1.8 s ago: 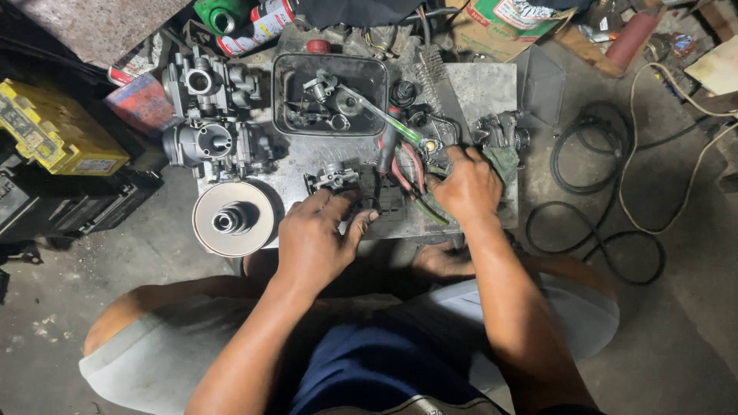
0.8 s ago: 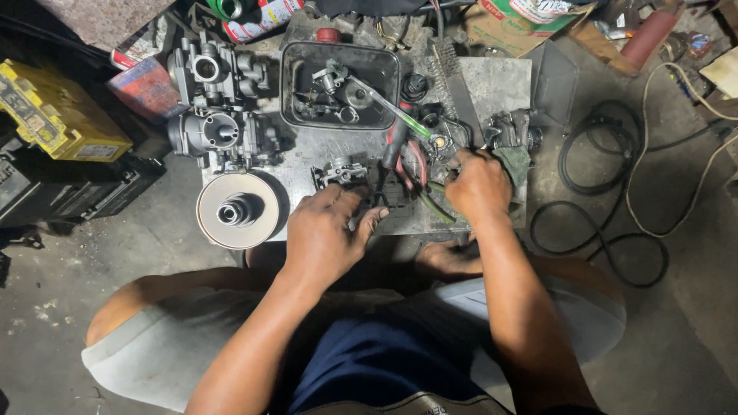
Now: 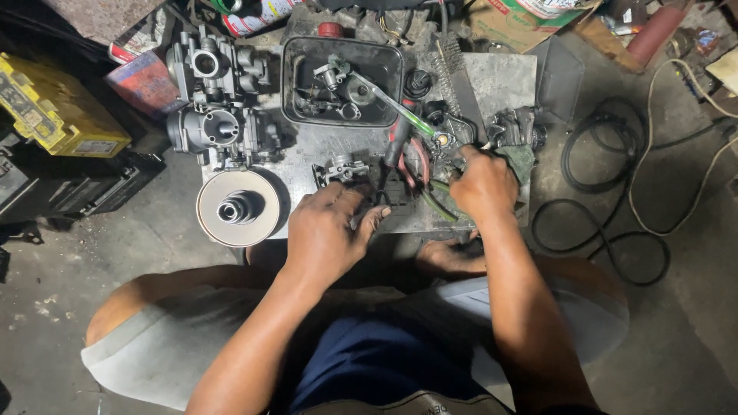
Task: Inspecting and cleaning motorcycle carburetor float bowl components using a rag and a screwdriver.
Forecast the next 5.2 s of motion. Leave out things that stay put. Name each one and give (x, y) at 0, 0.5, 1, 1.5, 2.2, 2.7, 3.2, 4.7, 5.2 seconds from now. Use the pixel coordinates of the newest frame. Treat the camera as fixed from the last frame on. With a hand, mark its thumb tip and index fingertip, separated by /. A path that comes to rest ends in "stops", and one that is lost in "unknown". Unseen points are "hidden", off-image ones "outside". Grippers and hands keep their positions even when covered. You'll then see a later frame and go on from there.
small carburetor body with red-brown float: (343, 173) (342, 173) (341, 173) (341, 175) (340, 174) (342, 175) (341, 175) (341, 175) (336, 190)
screwdriver with black and red handle: (394, 145) (394, 145) (394, 145) (394, 145) (394, 145) (394, 145) (394, 145) (405, 149) (413, 157)
left hand: (379, 214)/(363, 198) (379, 214)/(363, 202) (379, 217)/(362, 203) (383, 218)/(366, 203) (382, 218)/(365, 204) (382, 217)/(364, 204) (381, 218)/(364, 205) (364, 209)/(349, 188) (342, 184)/(319, 163)
right hand: (451, 176)/(456, 161) (452, 174)/(458, 155) (449, 172)/(455, 153) (428, 175)/(430, 163) (435, 169)/(441, 166) (440, 172)/(449, 170) (441, 175)/(449, 171) (416, 183)/(407, 157) (430, 166)/(432, 145)

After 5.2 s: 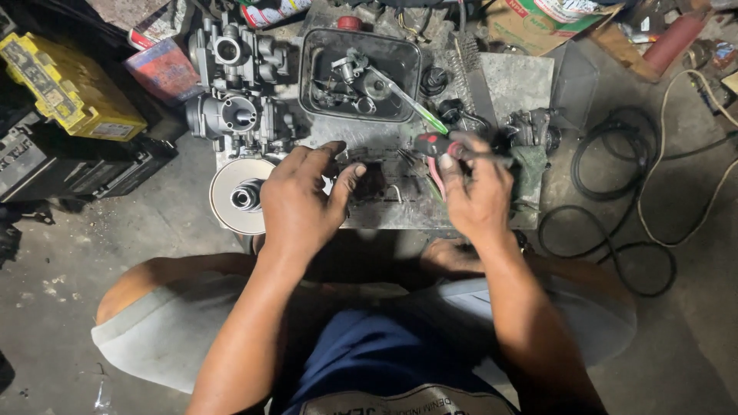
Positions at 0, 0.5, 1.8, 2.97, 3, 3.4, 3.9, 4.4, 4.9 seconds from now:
screwdriver with black and red handle: (435, 145) (449, 164) (400, 198) stops
red-handled pliers: (437, 172) (437, 172) (437, 172) (437, 172) (437, 172) (437, 172) (438, 150) (446, 143) (420, 169)
left hand: (362, 169)/(339, 147) (366, 172)/(345, 151) (379, 183)/(359, 164) (348, 208)/(341, 142) (350, 214)/(345, 145) (357, 220)/(356, 155) (358, 210)/(355, 165) stops
right hand: (447, 158)/(451, 137) (438, 183)/(448, 178) (438, 175)/(445, 157) (441, 186)/(452, 160) (441, 187)/(451, 157) (439, 183)/(451, 152) (438, 183)/(460, 152) (451, 172)/(463, 148) (443, 201)/(447, 173)

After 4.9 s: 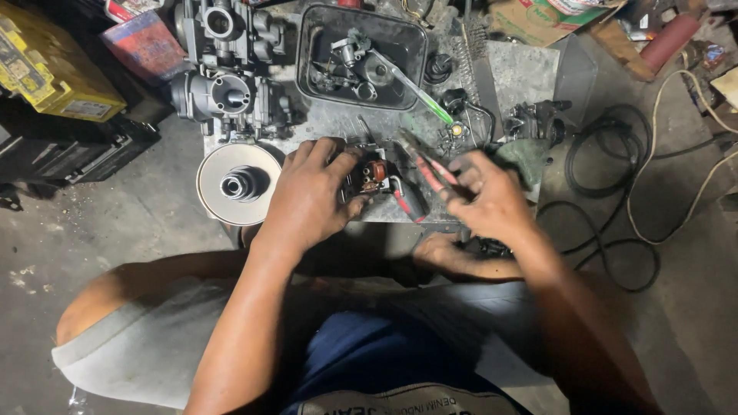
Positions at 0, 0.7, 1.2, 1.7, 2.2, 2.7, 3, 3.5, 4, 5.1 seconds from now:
bent black tube with round end: (476, 107) (476, 107) (476, 107) (476, 107) (476, 107) (476, 107) (481, 109) (487, 105) (492, 104) (474, 106)
right hand: (449, 198)/(454, 169) (431, 206)/(439, 174) (452, 196)/(449, 167) (471, 192)/(472, 171) (473, 184)/(479, 158) (464, 177)/(469, 152) (478, 152)/(482, 134) (496, 130)/(500, 123) (497, 124)/(505, 120) (466, 142)/(460, 141)

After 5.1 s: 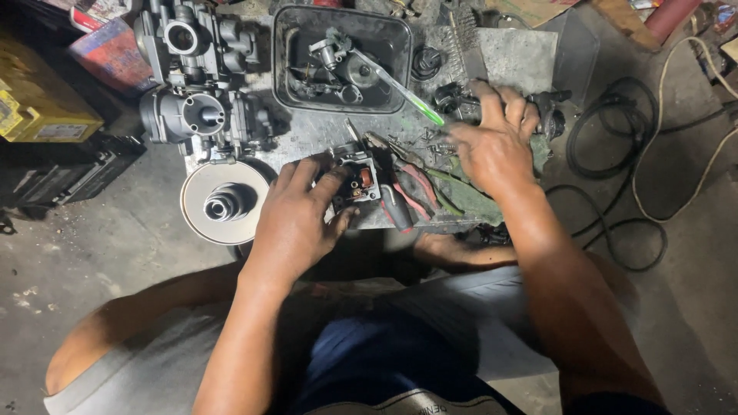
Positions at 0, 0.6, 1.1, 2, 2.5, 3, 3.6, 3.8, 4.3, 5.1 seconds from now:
left hand: (347, 214)/(344, 174) (348, 212)/(345, 174) (349, 208)/(345, 169) (351, 207)/(347, 167) (350, 208)/(347, 168) (349, 209)/(347, 168) (347, 210)/(348, 162) (345, 210)/(346, 150) (341, 215)/(342, 163) (337, 201)/(334, 164)
right hand: (458, 139)/(452, 138) (455, 134)/(456, 123) (455, 161)/(458, 134) (476, 166)/(476, 157) (484, 183)/(487, 172) (484, 179)/(482, 168) (466, 164)/(469, 142) (464, 163)/(466, 138) (457, 163)/(459, 141) (404, 191)/(407, 185)

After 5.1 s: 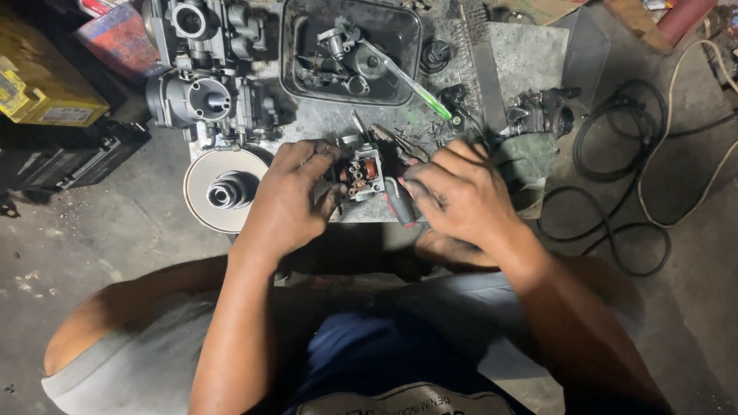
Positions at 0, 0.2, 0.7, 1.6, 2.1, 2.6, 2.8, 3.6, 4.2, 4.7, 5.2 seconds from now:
small carburetor body with red-brown float: (362, 171) (360, 171) (363, 170) (362, 172) (362, 171) (362, 169) (363, 167) (362, 168) (355, 162) stops
right hand: (409, 185)/(412, 180) (400, 196)/(393, 186) (396, 206)/(380, 197) (459, 151)/(453, 139) (446, 157)/(445, 137) (425, 141)/(426, 125) (427, 139)/(424, 128) (443, 127)/(443, 119) (369, 185)/(363, 179) stops

